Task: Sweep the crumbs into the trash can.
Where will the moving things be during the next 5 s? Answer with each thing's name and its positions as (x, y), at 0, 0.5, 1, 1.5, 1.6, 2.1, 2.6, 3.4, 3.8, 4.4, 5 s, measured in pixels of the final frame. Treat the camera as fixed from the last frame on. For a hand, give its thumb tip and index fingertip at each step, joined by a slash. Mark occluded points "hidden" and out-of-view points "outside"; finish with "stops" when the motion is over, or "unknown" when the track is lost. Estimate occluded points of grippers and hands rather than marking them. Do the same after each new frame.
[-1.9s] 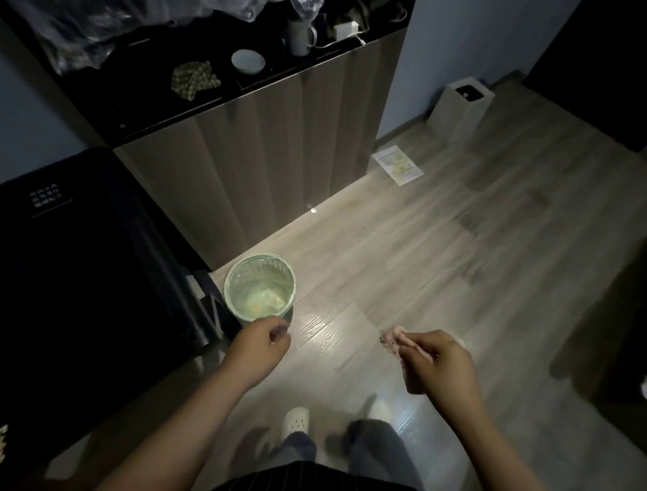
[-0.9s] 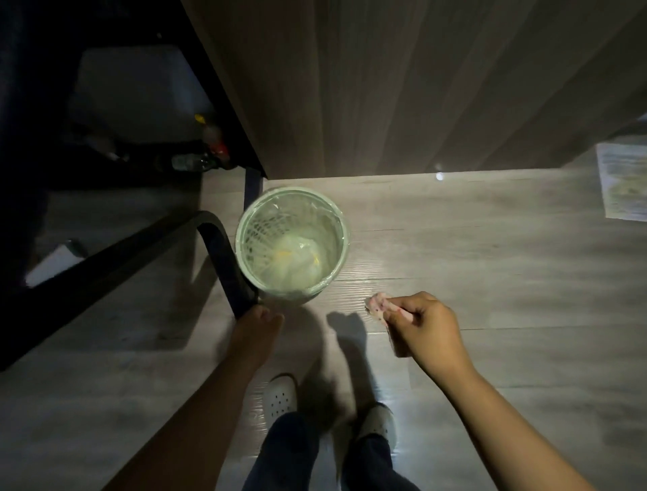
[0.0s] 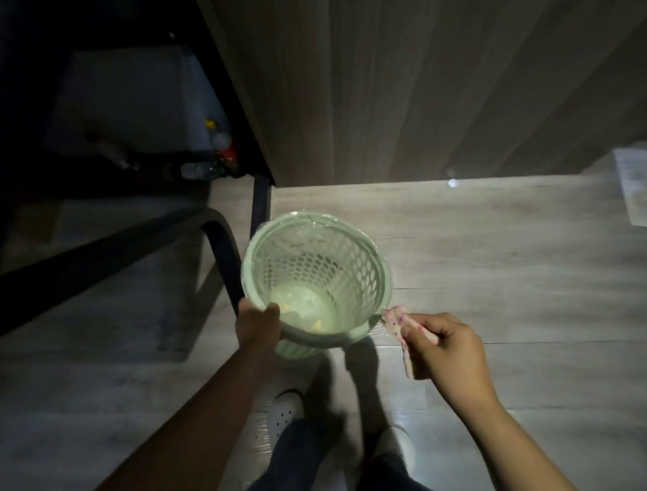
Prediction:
green mesh trash can: (315, 282) (356, 448) hidden hidden hidden hidden outside outside outside outside outside
pink patterned cloth: (401, 329) hidden hidden hidden hidden hidden hidden outside outside outside outside
left hand: (274, 306)/(260, 299) outside unknown

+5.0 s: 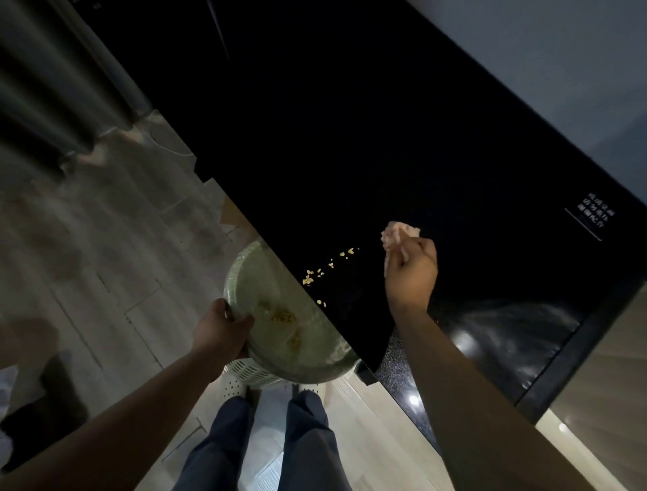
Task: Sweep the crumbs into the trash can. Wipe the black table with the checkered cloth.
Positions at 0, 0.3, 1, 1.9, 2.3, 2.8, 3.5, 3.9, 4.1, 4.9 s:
green mesh trash can: (283, 321) (283, 321) (289, 332) (301, 339) (280, 337) (289, 351) (295, 335) (298, 349) (296, 357) (333, 319)
pink patterned cloth: (397, 238) (343, 245) (371, 308) (379, 297) (317, 324) (322, 386) (298, 374) (317, 389) (322, 405) (331, 377)
pile of yellow crumbs: (283, 318) (279, 318) (278, 334) (307, 341) (284, 352) (247, 379) (268, 375) (272, 382) (277, 379) (319, 343)
left hand: (251, 315)/(241, 303) (249, 316)/(238, 304) (254, 325)/(243, 319) (275, 331)/(266, 320) (256, 337)/(248, 327) (233, 360)/(230, 347) (252, 352)/(248, 331) (251, 362)/(247, 350) (250, 369)/(247, 356) (297, 345)/(294, 339)
right hand: (398, 243)/(400, 233) (348, 258)/(341, 241) (377, 321)/(376, 305) (375, 316)/(376, 297) (315, 339)/(317, 316) (323, 389)/(327, 370) (301, 387)/(304, 365) (322, 400)/(324, 380) (326, 413)/(328, 396) (333, 382)/(332, 372)

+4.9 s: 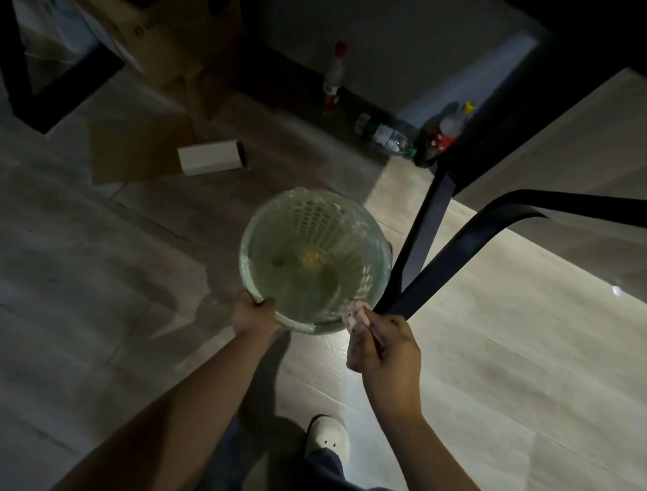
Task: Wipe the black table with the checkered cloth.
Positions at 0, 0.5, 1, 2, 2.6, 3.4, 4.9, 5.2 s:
green mesh trash can: (315, 260) (322, 246) (322, 246) (322, 246) hidden hidden hidden hidden
pink patterned cloth: (355, 317) (364, 335) hidden hidden hidden hidden outside outside
pile of yellow crumbs: (311, 260) (328, 223) (328, 223) hidden hidden hidden hidden hidden
left hand: (274, 301)/(266, 297) (276, 315)/(261, 301) unknown
right hand: (362, 325)/(354, 309) (377, 345)/(362, 327) unknown

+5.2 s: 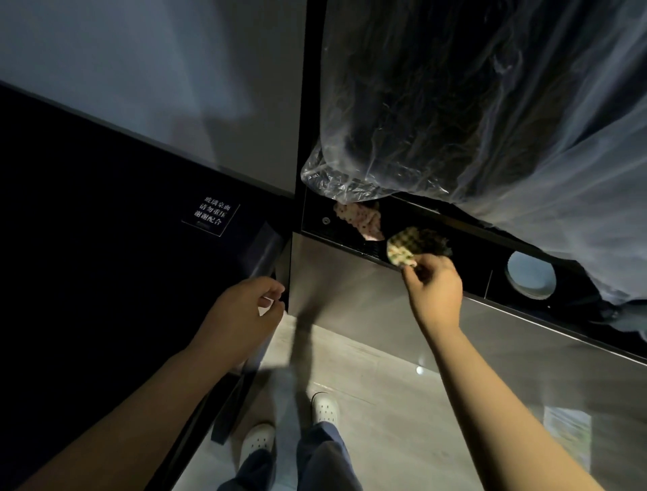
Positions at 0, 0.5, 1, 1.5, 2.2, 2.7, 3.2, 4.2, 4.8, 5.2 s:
green and yellow checkered cloth: (414, 246) (323, 377) (287, 354) (247, 362) (49, 348) (212, 204) (217, 235) (242, 223) (241, 199) (229, 212)
left hand: (281, 303)/(287, 291) (279, 318)/(285, 287) (250, 309)/(246, 336) (235, 321)/(237, 317) (14, 309)/(56, 317) (78, 263)/(91, 262) (111, 268)/(121, 268) (137, 306)/(130, 268) (139, 295)/(128, 253) (140, 296)/(128, 252)
right hand: (406, 267)/(411, 265) (342, 322)/(329, 334) (309, 306)/(302, 327) (249, 296)/(264, 320) (100, 328)/(87, 318) (228, 214)/(231, 211) (227, 260)/(227, 250) (256, 238)/(252, 233) (249, 212)/(249, 212) (241, 228)/(236, 225)

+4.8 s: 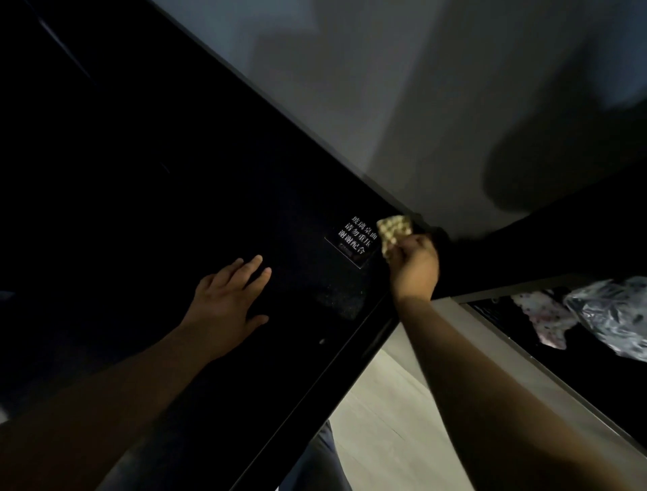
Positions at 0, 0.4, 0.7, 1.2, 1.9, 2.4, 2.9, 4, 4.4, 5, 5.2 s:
green and yellow checkered cloth: (394, 233) (389, 254) (391, 259) (394, 283) (354, 333) (346, 387) (296, 452) outside outside outside outside
left hand: (271, 313)/(269, 261) (271, 313)/(269, 260) (271, 313)/(269, 261) (270, 314)/(269, 261) (222, 388)/(221, 329) (183, 442)/(177, 361) (183, 442)/(177, 357) outside/(110, 460) outside/(110, 456) outside/(106, 459) outside/(107, 458)
right hand: (396, 249)/(393, 246) (393, 273)/(388, 268) (398, 280)/(396, 277) (396, 301)/(398, 291) (353, 347)/(354, 338) (351, 386)/(356, 373) (310, 458)/(299, 446) outside outside outside outside

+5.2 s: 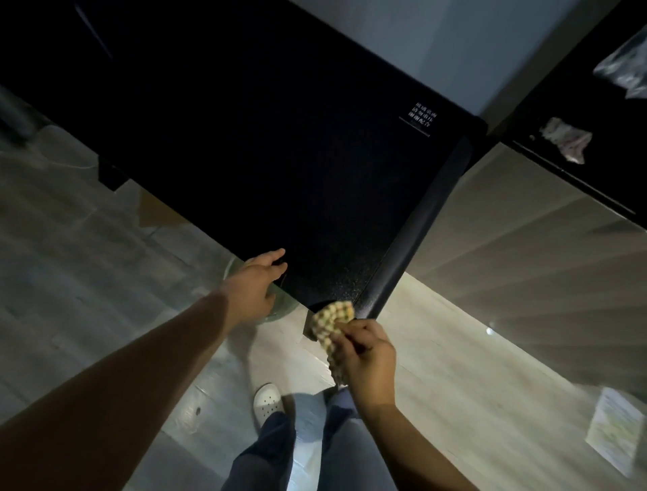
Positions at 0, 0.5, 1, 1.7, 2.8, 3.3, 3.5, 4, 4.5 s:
green and yellow checkered cloth: (333, 332) (439, 225) (459, 126) (470, 101) (419, 148) (422, 150) (429, 148) (397, 181) (381, 198)
left hand: (273, 289)/(285, 256) (328, 236)/(331, 224) (370, 157)/(368, 142) (377, 143)/(364, 133) (377, 143)/(365, 133) (377, 143)/(364, 134) (374, 148)/(364, 134) (373, 144)/(366, 124) (330, 204)/(327, 183)
right hand: (336, 335)/(333, 325) (444, 217)/(448, 211) (465, 121)/(467, 117) (466, 105)/(467, 105) (421, 158)/(416, 151) (421, 160)/(419, 150) (429, 157)/(426, 152) (396, 188)/(394, 178) (383, 211)/(377, 199)

